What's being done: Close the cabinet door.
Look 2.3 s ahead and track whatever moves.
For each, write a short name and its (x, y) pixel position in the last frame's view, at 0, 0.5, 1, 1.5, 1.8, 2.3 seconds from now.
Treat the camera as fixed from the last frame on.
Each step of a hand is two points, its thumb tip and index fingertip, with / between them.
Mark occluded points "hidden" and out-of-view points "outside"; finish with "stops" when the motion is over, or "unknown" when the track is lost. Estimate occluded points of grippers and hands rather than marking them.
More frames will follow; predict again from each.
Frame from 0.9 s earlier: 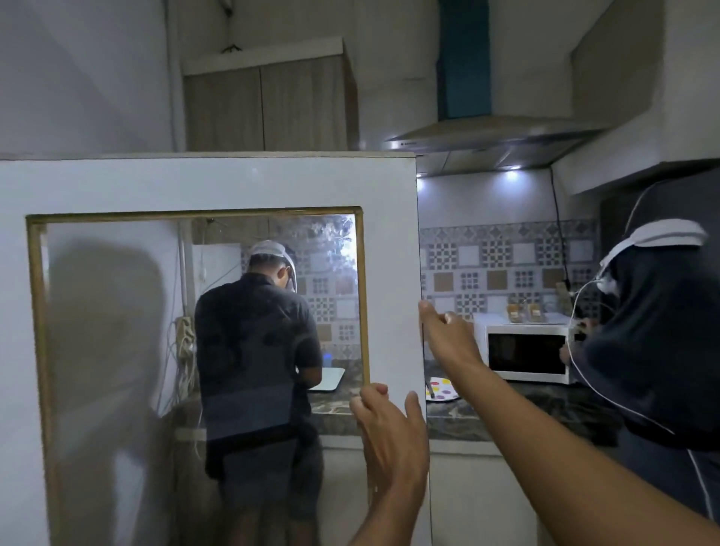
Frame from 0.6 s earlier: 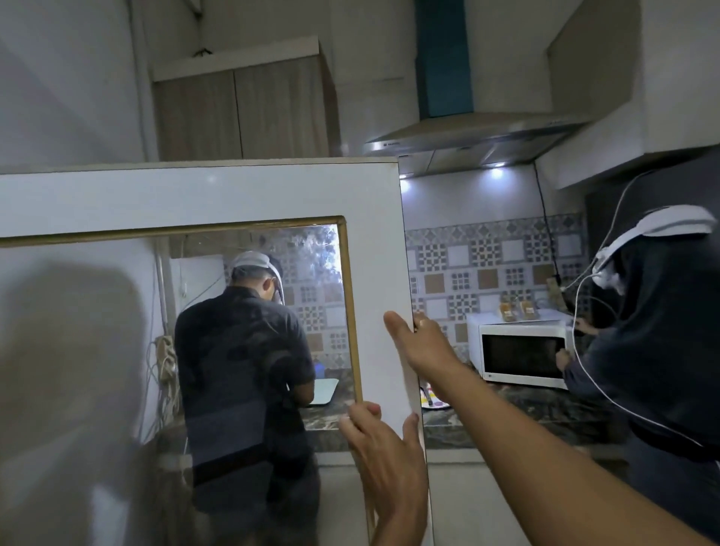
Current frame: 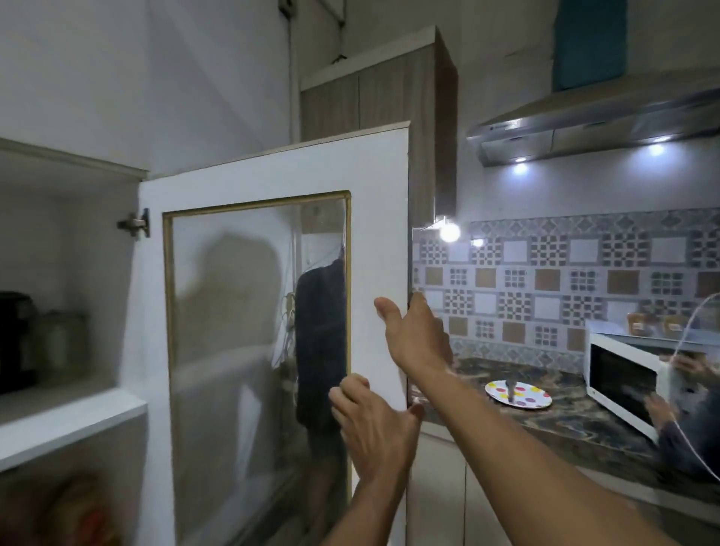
wood-framed glass cabinet door: (261, 366) (49, 433) outside outside outside outside
left hand: (416, 396)/(367, 380) (217, 507)/(146, 470) outside outside outside outside
right hand: (380, 293)/(399, 303) (120, 339)/(159, 359) unknown

